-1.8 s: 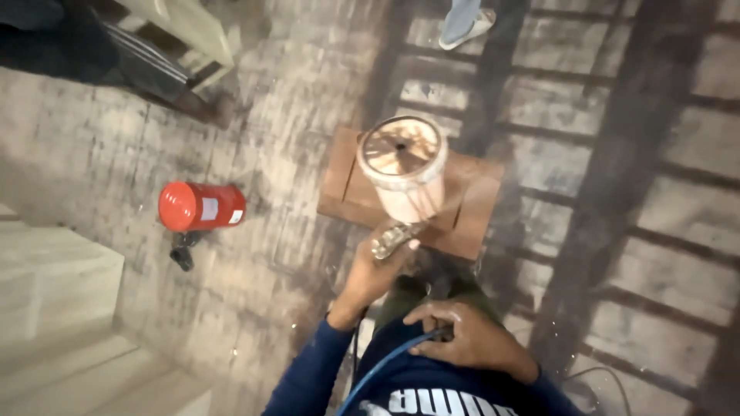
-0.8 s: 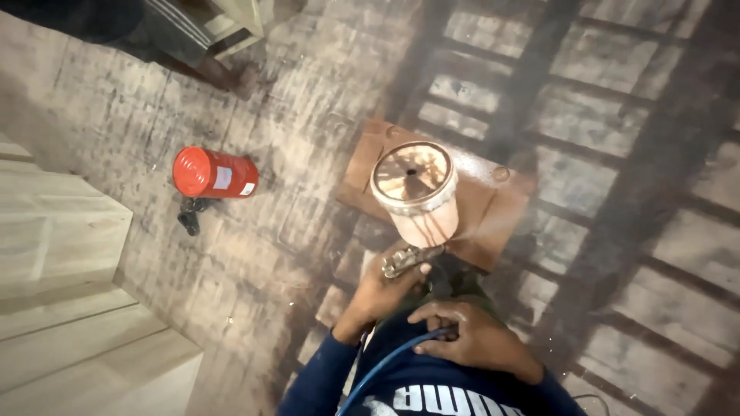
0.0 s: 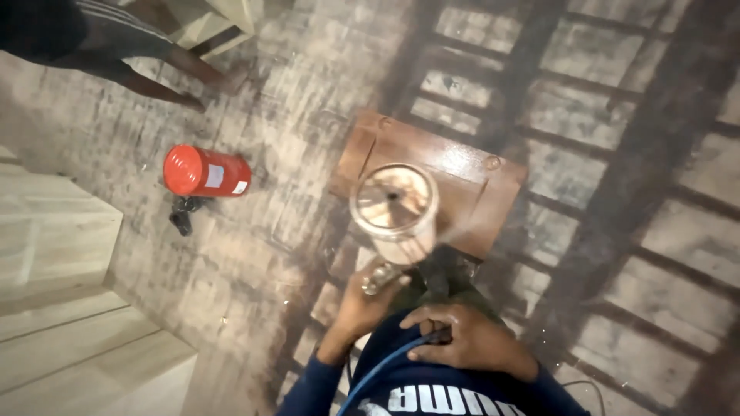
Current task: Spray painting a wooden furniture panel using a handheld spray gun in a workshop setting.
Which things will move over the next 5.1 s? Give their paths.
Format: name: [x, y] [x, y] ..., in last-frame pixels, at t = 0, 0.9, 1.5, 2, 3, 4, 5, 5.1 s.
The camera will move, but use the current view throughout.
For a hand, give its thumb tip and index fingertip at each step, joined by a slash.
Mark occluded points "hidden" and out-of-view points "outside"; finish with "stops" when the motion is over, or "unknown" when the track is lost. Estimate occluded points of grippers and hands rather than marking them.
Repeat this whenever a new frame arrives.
spray gun with paint cup: [397, 231] [388, 239] [293, 228] [328, 237] [293, 223] [281, 253] [313, 260] [311, 256]
blue air hose: [382, 363] [379, 369] [377, 370] [381, 376] [381, 376] [376, 381] [387, 372] [388, 370]
left hand: [400, 278]/[394, 264] [399, 296]/[402, 286] [319, 273]/[310, 265] [344, 285]/[339, 275] [315, 278]/[315, 264] [312, 291]/[304, 276] [350, 293]/[350, 289] [351, 292]/[351, 288]

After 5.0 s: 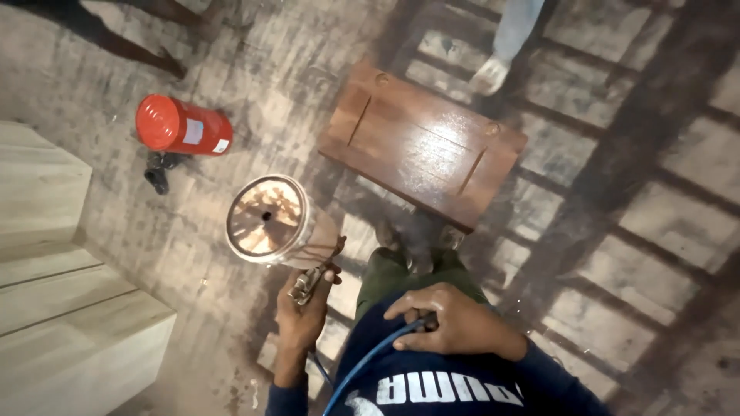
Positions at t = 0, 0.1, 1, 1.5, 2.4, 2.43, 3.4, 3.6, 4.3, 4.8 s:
spray gun with paint cup: [291, 238] [289, 234] [291, 229] [285, 205] [358, 158] [345, 156] [362, 176] [273, 161] [345, 185] [311, 193]
blue air hose: [368, 356] [368, 354] [354, 346] [354, 347] [370, 333] [368, 334] [365, 342] stops
left hand: [330, 274]/[330, 269] [331, 273]/[331, 268] [325, 269]/[320, 255] [315, 248]/[308, 235] [374, 213]/[371, 195] [364, 211]/[360, 194] [373, 236]/[371, 224] [305, 216]/[295, 196] [357, 244]/[358, 234] [327, 249]/[324, 236]
right hand: [398, 349]/[388, 319] [400, 347]/[391, 316] [388, 337]/[385, 304] [390, 339]/[385, 306] [404, 333]/[399, 301] [404, 333]/[399, 301] [401, 337]/[395, 305] stops

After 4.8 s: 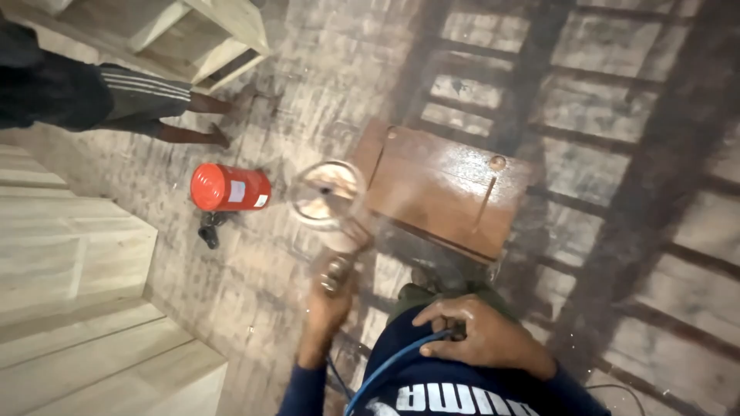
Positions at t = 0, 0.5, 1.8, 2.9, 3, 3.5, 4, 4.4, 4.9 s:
spray gun with paint cup: [335, 223] [325, 221] [360, 236] [359, 245] [404, 254] [391, 284] [355, 284] [352, 283] [343, 274]
blue air hose: [393, 359] [393, 362] [393, 364] [387, 372] [389, 371] [393, 372] [382, 378] stops
left hand: [352, 274]/[349, 262] [351, 274]/[350, 262] [369, 284]/[369, 270] [374, 292]/[371, 281] [408, 301]/[406, 287] [404, 320]/[401, 303] [383, 322]/[385, 306] [381, 317]/[378, 303] [370, 309]/[370, 301]
right hand: [427, 354]/[420, 324] [427, 356]/[419, 325] [420, 363]/[412, 334] [417, 368]/[409, 338] [417, 372]/[408, 342] [422, 363]/[417, 334] [410, 342]/[416, 324] [410, 331]/[412, 312] [412, 333]/[414, 318]

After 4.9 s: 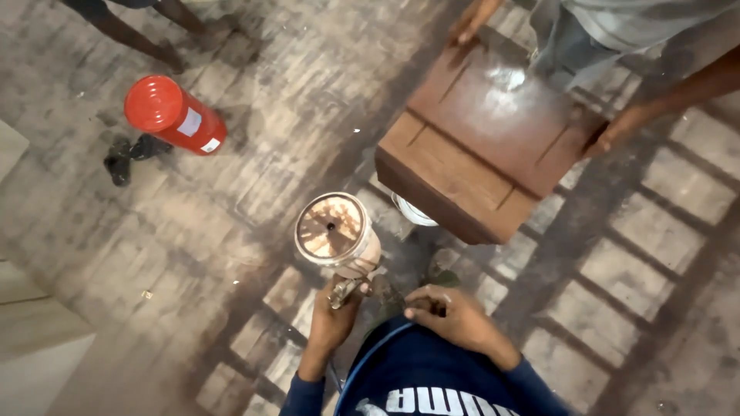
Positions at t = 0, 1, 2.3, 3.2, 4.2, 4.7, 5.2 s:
spray gun with paint cup: [341, 246] [418, 186] [351, 166] [338, 187] [306, 183] [396, 234] [357, 220]
blue air hose: [365, 358] [379, 340] [385, 344] [391, 355] stops
left hand: [365, 287]/[363, 279] [415, 239]/[414, 225] [360, 227]/[364, 218] [346, 245]/[349, 238] [326, 237]/[320, 216] [396, 286]/[392, 279] [359, 271]/[355, 260]
right hand: [409, 315]/[408, 302] [422, 319]/[418, 298] [430, 323]/[424, 303] [430, 341]/[423, 314] [426, 346]/[416, 318] stops

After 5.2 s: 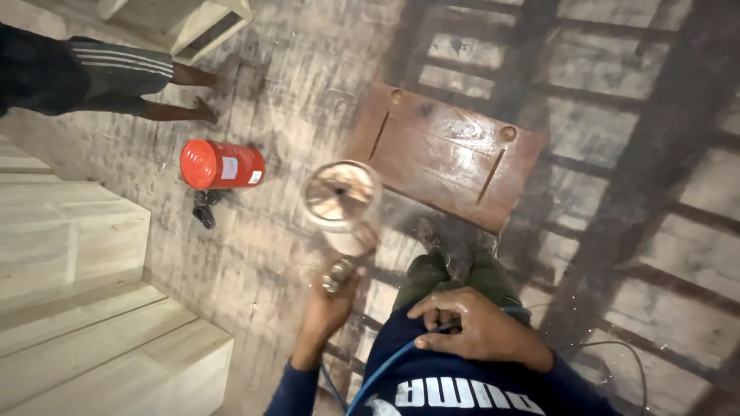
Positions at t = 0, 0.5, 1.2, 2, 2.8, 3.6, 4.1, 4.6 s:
spray gun with paint cup: [346, 224] [356, 218] [345, 236] [327, 266] [339, 262] [322, 226] [378, 192] [324, 174]
blue air hose: [391, 362] [389, 365] [387, 364] [383, 373] [366, 367] [363, 354] [377, 342] [377, 347]
left hand: [359, 273]/[354, 263] [370, 272]/[370, 262] [360, 295]/[360, 282] [365, 301]/[365, 292] [369, 298]/[368, 284] [347, 266]/[346, 258] [391, 239]/[383, 224] [351, 225]/[355, 215]
right hand: [421, 348]/[412, 318] [420, 348]/[413, 318] [416, 354]/[408, 324] [414, 362]/[404, 325] [394, 354]/[385, 321] [391, 344]/[384, 311] [404, 339]/[396, 307] [411, 340]/[405, 307]

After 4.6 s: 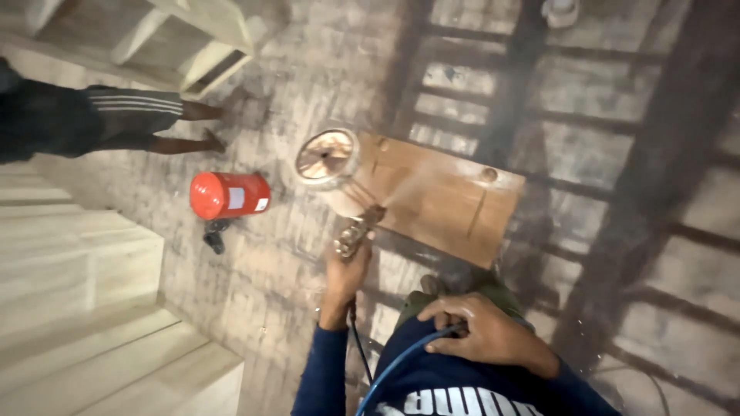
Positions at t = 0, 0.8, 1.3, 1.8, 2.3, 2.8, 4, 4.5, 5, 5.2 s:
spray gun with paint cup: [342, 191] [428, 215] [286, 208] [375, 219] [347, 231] [315, 227] [362, 240] [337, 226] [368, 238] [436, 255]
blue air hose: [398, 359] [404, 362] [394, 362] [395, 370] [398, 367] [396, 373] stops
left hand: [369, 239]/[372, 229] [434, 269]/[433, 254] [321, 250]/[313, 234] [392, 273]/[392, 267] [368, 282]/[368, 272] [350, 272]/[353, 260] [382, 284]/[379, 269] [356, 280]/[352, 263] [378, 291]/[378, 282] [433, 307]/[437, 288]
right hand: [432, 352]/[425, 319] [430, 358]/[421, 327] [426, 357]/[417, 326] [425, 360]/[417, 330] [425, 361]/[415, 331] [425, 365]/[415, 335] [424, 371]/[415, 339] stops

